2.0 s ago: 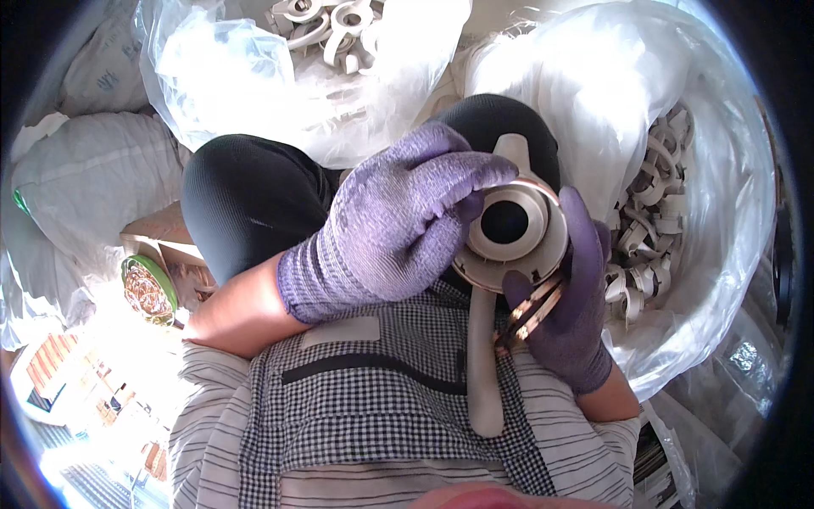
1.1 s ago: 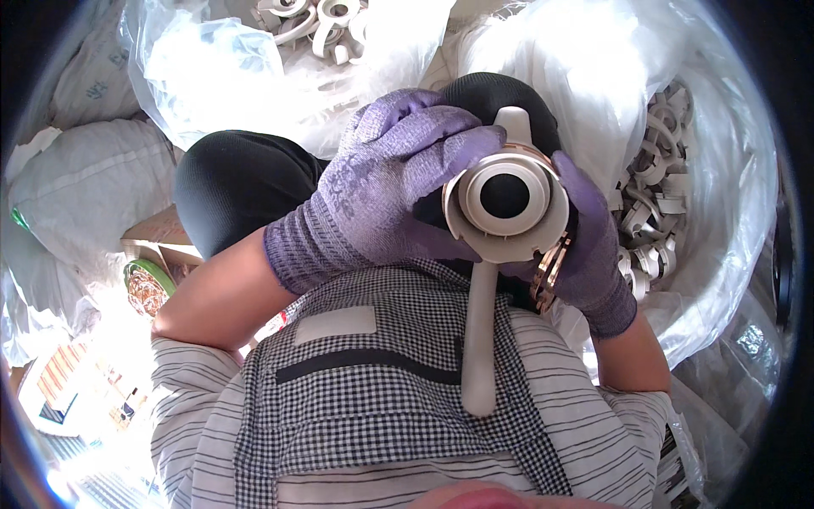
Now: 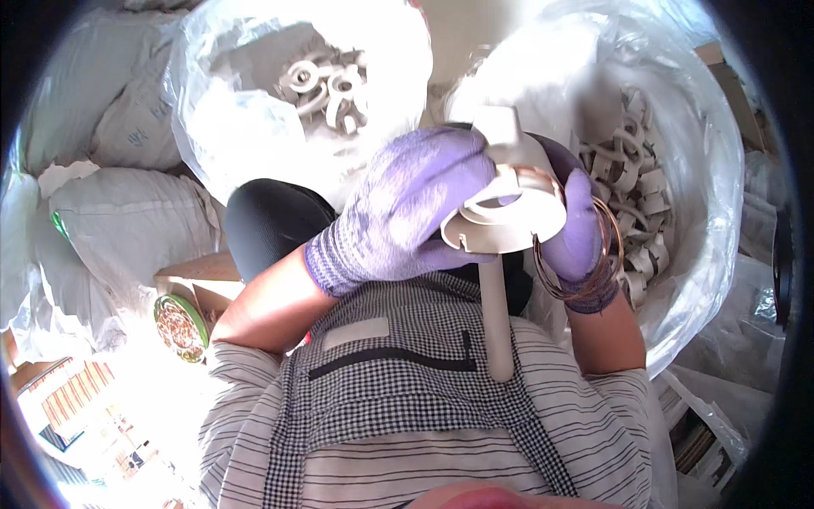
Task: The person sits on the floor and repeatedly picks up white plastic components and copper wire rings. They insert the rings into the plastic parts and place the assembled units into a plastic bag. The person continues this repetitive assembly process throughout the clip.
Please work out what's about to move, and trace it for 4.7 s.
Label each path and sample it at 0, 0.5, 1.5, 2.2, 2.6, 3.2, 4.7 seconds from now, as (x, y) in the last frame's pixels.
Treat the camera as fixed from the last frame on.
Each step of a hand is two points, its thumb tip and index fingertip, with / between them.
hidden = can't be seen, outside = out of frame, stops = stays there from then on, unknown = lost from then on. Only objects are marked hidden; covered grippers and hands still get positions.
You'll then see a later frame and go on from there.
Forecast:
white plastic jug top with handle: (502, 204) (492, 211) (341, 83) hidden hidden hidden hidden
white plastic jug top with handle: hidden hidden hidden (636, 193) (598, 194) (459, 224) (470, 222)
copper ring: (509, 193) (494, 243) hidden hidden hidden hidden hidden
bunch of copper rings: (579, 249) (575, 284) (594, 271) (639, 237) (618, 316) (498, 235) (566, 297)
left hand: (482, 247)/(492, 163) (436, 220)/(466, 181) (325, 70)/(319, 60) (362, 114)/(356, 91) (556, 256)/(581, 222) (448, 224)/(441, 177) (417, 206)/(443, 209)
right hand: (558, 180)/(519, 161) (570, 226)/(533, 156) (600, 257)/(610, 254) (649, 222)/(657, 205) (595, 260)/(618, 222) (512, 191)/(496, 173) (546, 225)/(518, 218)

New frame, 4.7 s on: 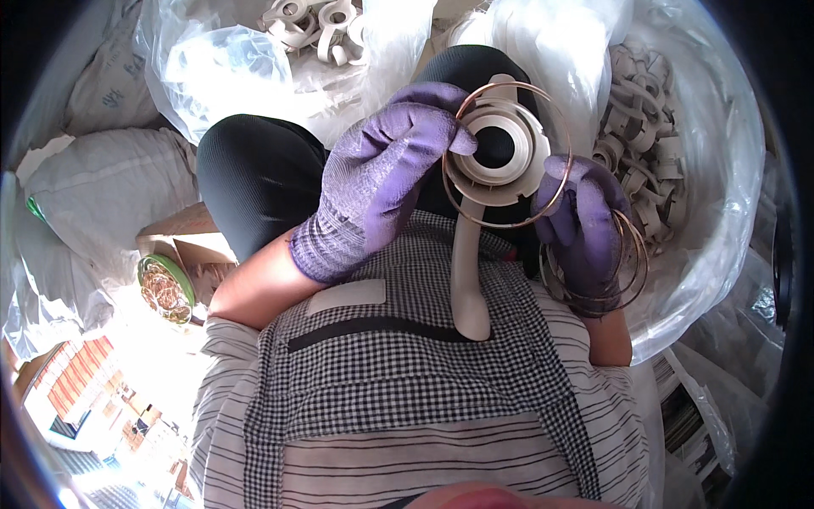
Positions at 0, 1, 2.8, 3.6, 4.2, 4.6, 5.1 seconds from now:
copper ring: (507, 154) (513, 157) (528, 159) (500, 161) (491, 162) (504, 148) (511, 151)
bunch of copper rings: (595, 261) (593, 263) (593, 267) (546, 204) (533, 202) (555, 188) (569, 207)
left hand: (429, 136)/(462, 142) (425, 139)/(466, 147) (463, 161)/(482, 126) (476, 139)/(493, 93) (476, 130)/(475, 104) (480, 114)/(474, 88) (469, 117)/(476, 91)
right hand: (579, 176)/(546, 163) (557, 188)/(547, 156) (576, 189)/(551, 181) (553, 189)/(558, 149) (529, 174)/(545, 138) (550, 135)/(546, 104) (542, 154)/(553, 125)

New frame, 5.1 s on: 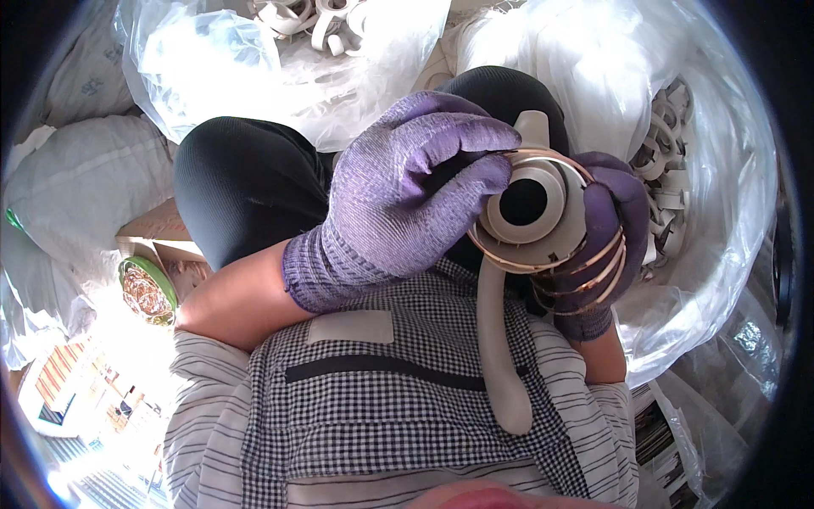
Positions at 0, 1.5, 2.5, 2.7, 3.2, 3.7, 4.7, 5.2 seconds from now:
white plastic jug top with handle: (524, 214) (518, 220) (519, 203) (512, 198) (507, 175) (483, 200) outside outside
copper ring: (532, 210) (517, 197) (525, 199) (519, 191) (524, 180) (514, 240) hidden hidden
bunch of copper rings: (580, 274) (568, 274) (573, 265) (569, 252) (575, 252) (588, 321) (668, 280) (571, 239)
left hand: (493, 171)/(506, 137) (471, 203)/(520, 146) (474, 236)/(531, 138) (480, 251)/(534, 121) (494, 233)/(544, 128) (472, 316)/(485, 121) (260, 1)/outside outside
right hand: (562, 211)/(579, 177) (506, 273)/(564, 169) (512, 250)/(568, 150) (512, 236)/(556, 142) (525, 220)/(566, 127) (595, 230)/(552, 163) (675, 239)/(687, 222) (577, 229)/(590, 226)

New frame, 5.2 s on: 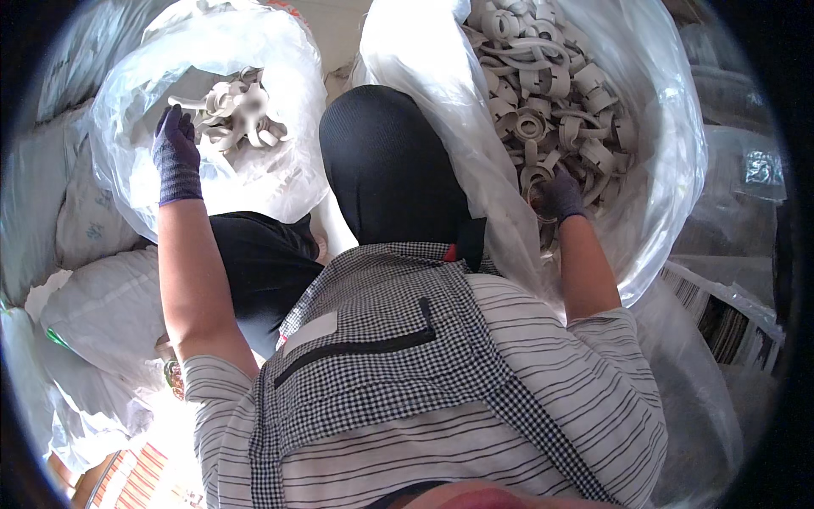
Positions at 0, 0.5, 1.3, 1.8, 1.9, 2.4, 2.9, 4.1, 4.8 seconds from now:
white plastic jug top with handle: hidden (579, 137) (362, 157) (387, 167) (384, 170) (389, 172) (394, 171) (389, 175) (411, 172)
bunch of copper rings: (542, 195) (619, 174) (429, 137) (428, 159) (424, 162) (438, 195) (535, 192) (468, 215) (481, 189)
left hand: (177, 112)/(176, 104) (207, 122)/(198, 100) (312, 130)/(323, 116) (412, 217)/(379, 140) (406, 220)/(386, 158) (358, 187)/(367, 170) (341, 181)/(359, 157) (377, 188)/(368, 147) (362, 154)/(369, 127)
right hand: (541, 182)/(553, 173) (601, 156)/(600, 147) (384, 120)/(373, 88) (391, 113)/(391, 84) (387, 114)/(389, 84) (423, 138)/(392, 100) (492, 128)/(461, 119) (420, 155)/(414, 126) (462, 145)/(457, 124)

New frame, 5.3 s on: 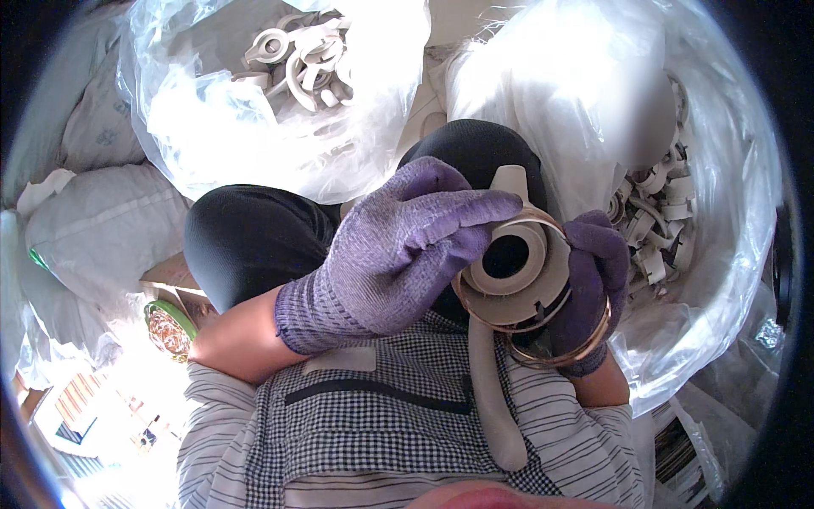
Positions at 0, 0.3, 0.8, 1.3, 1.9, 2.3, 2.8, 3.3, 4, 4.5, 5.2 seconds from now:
white plastic jug top with handle: (511, 267) (510, 269) (506, 268) (489, 261) (481, 245) (470, 345) (574, 315) (307, 30) (304, 50) hidden hidden
white plastic jug top with handle: hidden hidden hidden hidden hidden hidden hidden hidden hidden (550, 273) (489, 303)
copper ring: (513, 272) (511, 273) (505, 256) (489, 244) (480, 226) (488, 310) (584, 275) hidden hidden hidden hidden
bunch of copper rings: (561, 333) (556, 342) (539, 318) (523, 312) (525, 300) (522, 383) (565, 327) (655, 237) (589, 247) (596, 456) (536, 288)
left hand: (484, 246)/(503, 203) (474, 252)/(502, 205) (443, 306)/(504, 203) (457, 304)/(513, 181) (468, 286)/(504, 170) (461, 338)/(506, 223) (495, 380)/(491, 369) (297, 69)/(289, 50) (309, 84)/(337, 71) (527, 316)/(548, 197) (475, 321)/(488, 293)
right hand: (544, 264)/(556, 240) (531, 294)/(559, 234) (493, 320)/(547, 213) (478, 288)/(526, 192) (475, 280)/(516, 161) (499, 326)/(556, 301) (561, 245)/(583, 200) (656, 231)/(656, 217) (594, 238)/(595, 228) (597, 404)/(581, 360) (540, 247)/(545, 215)

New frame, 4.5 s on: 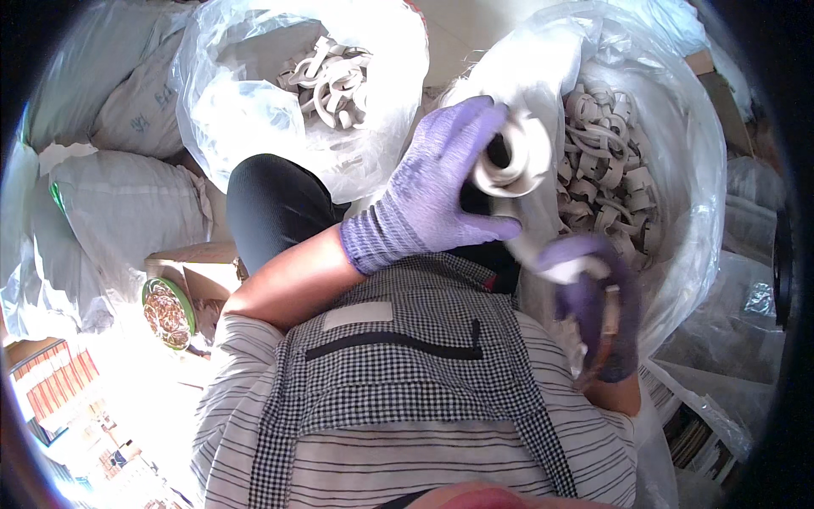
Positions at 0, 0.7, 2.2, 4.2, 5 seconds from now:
white plastic jug top with handle: (511, 163) (476, 189) (477, 186) (477, 186) (477, 195)
copper ring: hidden (492, 193) (484, 200) (482, 185) (476, 190)
bunch of copper rings: (603, 333) (509, 194) (561, 234) (499, 219) (508, 233)
left hand: (507, 220)/(498, 113) (468, 200)/(474, 186) (446, 180)/(463, 177) (460, 158)/(471, 138) (446, 233)/(473, 146)
right hand: (580, 261)/(557, 246) (506, 164)/(505, 143) (546, 169)/(532, 135) (503, 197)/(521, 156) (483, 246)/(506, 154)

